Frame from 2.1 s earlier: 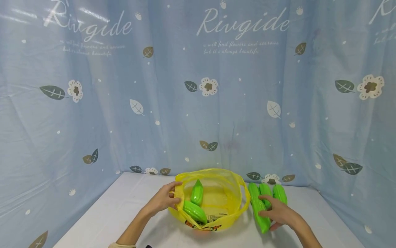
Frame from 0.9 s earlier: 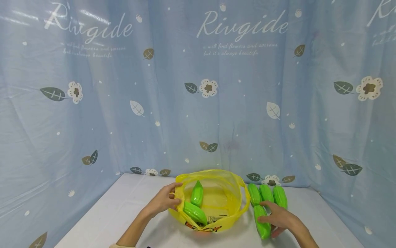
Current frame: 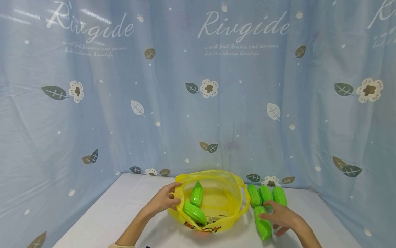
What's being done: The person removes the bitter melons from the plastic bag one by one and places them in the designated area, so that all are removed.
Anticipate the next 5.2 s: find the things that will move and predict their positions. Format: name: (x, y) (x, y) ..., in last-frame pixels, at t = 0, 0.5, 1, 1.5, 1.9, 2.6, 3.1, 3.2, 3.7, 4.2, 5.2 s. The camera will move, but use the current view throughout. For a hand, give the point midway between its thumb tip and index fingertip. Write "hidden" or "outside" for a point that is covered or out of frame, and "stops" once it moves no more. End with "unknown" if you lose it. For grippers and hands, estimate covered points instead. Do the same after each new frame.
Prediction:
right hand: (260, 211) (258, 205) (252, 197) (251, 191) (243, 188) (229, 184) (219, 186) (216, 188) (203, 199) (193, 204) (185, 209)

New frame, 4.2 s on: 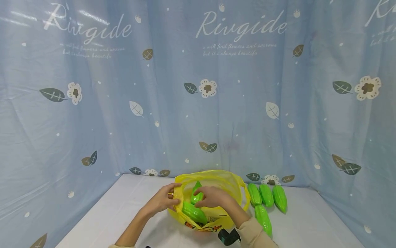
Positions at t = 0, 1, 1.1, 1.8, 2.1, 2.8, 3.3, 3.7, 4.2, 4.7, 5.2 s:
green bitter melon: (195, 214) (195, 214) (195, 214) (195, 214) (196, 214) (196, 213) (198, 213) (200, 212) (203, 210) (206, 206) (211, 200)
right hand: (193, 204) (185, 209) (186, 209) (187, 211) (188, 211) (189, 212) (191, 211) (193, 210) (196, 207) (199, 202) (204, 196)

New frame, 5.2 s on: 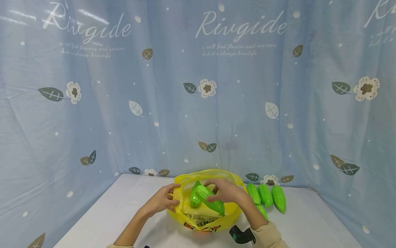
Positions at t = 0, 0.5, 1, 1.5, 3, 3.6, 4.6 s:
green bitter melon: (210, 200) (220, 201) (227, 204) (236, 205) (262, 214) (274, 215) (278, 216)
right hand: (203, 196) (213, 197) (222, 199) (231, 200) (258, 207) (269, 207) (275, 208)

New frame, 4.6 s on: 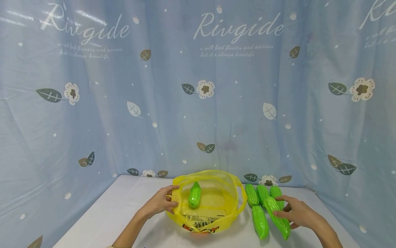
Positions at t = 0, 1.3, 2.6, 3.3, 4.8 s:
green bitter melon: (277, 216) (276, 221) stops

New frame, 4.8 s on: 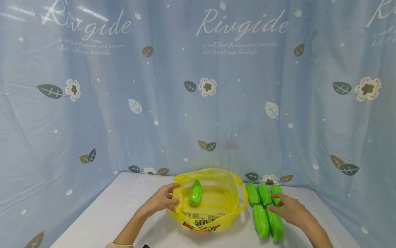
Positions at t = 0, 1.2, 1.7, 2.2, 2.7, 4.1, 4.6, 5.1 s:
right hand: (268, 204) (242, 194) (229, 191) (216, 193) (207, 196) (200, 196) (199, 192) (195, 192)

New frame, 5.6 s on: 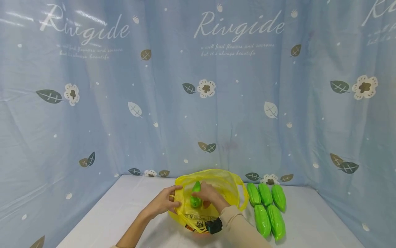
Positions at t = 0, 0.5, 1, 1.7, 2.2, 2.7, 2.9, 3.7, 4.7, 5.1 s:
green bitter melon: (196, 195) (196, 195) (196, 195) (198, 196) (199, 197) (202, 196) (203, 197) (207, 198) (215, 200) (222, 199)
right hand: (195, 193) (195, 195) (195, 196) (195, 197) (197, 200) (199, 200) (200, 200) (205, 197) (214, 198) (222, 196)

